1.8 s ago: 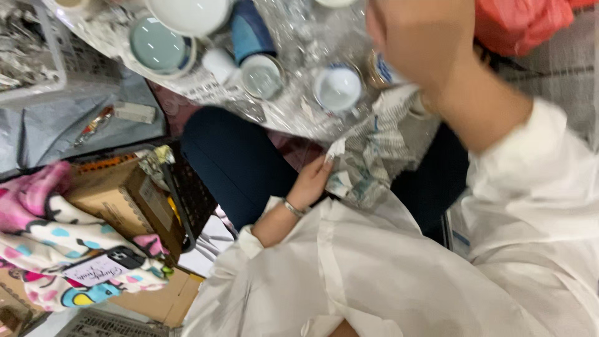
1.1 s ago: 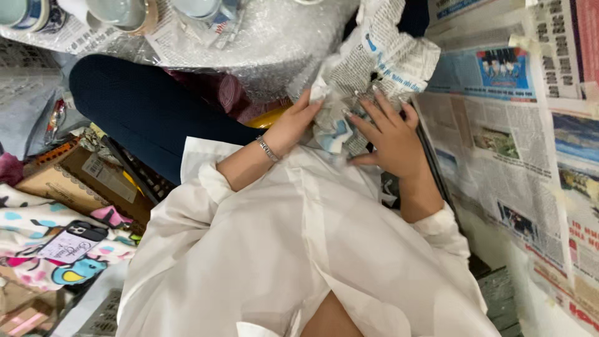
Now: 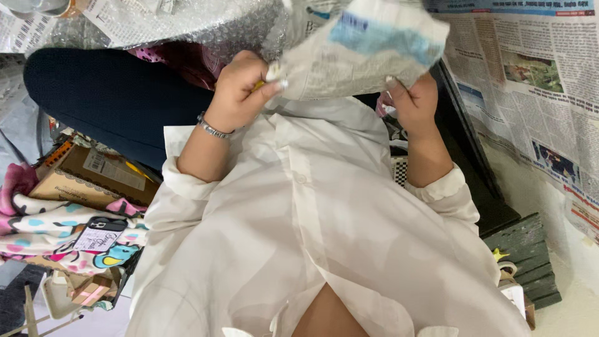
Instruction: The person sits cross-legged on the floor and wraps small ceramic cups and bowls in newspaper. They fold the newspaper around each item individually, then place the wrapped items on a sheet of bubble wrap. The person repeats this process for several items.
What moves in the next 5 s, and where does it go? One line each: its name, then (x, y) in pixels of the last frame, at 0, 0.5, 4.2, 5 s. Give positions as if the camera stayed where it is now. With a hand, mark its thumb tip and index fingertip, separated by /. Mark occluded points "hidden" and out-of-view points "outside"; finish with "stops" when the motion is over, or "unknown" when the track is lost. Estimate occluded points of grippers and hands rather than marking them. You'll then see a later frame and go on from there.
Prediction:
crumpled newspaper sheet: (360, 51) (337, 47) (369, 44) (333, 54)
left hand: (284, 86)/(265, 88) (277, 29)/(276, 45) (366, 84)/(376, 25) (303, 64)/(299, 55)
right hand: (388, 81)/(383, 72) (397, 40)/(393, 53) (409, 11)/outside (375, 29)/outside

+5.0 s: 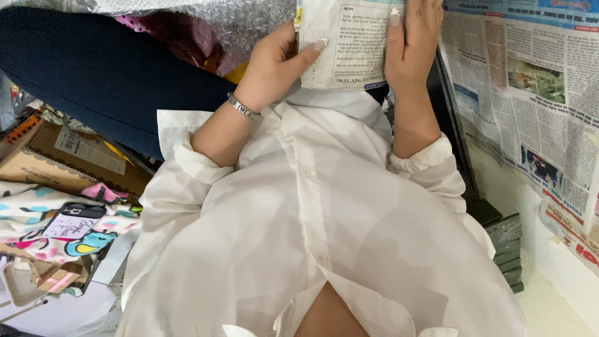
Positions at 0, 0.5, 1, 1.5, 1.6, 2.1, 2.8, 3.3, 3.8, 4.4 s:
crumpled newspaper sheet: (348, 42) (359, 41) (363, 47) (371, 54) (374, 56) (376, 68) (371, 61) (371, 67) (382, 47) (378, 48)
left hand: (317, 49)/(313, 40) (314, 24)/(293, 40) (297, 47)/(324, 44) (304, 83)/(337, 58) (313, 74)/(340, 57) (309, 11)/outside (303, 52)/(330, 48) (319, 63)/(339, 55) (339, 22)/(317, 34) (337, 40)/(313, 45)
right hand: (394, 19)/outside (418, 42)/(412, 22) (423, 53)/(403, 37) (424, 61)/(407, 43) (417, 68)/(411, 49) (442, 53)/(439, 45) (415, 65)/(401, 56) (405, 76)/(395, 65) (413, 58)/(414, 53) (410, 60)/(412, 55)

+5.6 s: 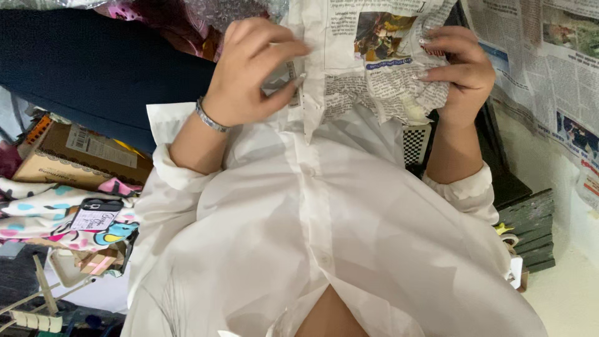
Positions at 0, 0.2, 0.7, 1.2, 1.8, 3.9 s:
crumpled newspaper sheet: (367, 56) (366, 58) (368, 52) (393, 42) (381, 47) (366, 40)
left hand: (288, 80)/(296, 60) (292, 63)/(281, 72) (280, 39)/(288, 13) (315, 91)/(342, 65) (307, 75)/(318, 50) unknown
right hand: (412, 83)/(422, 76) (413, 82)/(419, 78) (419, 74)/(427, 62) (453, 45)/(456, 36) (429, 61)/(433, 61) (420, 51)/(406, 54)

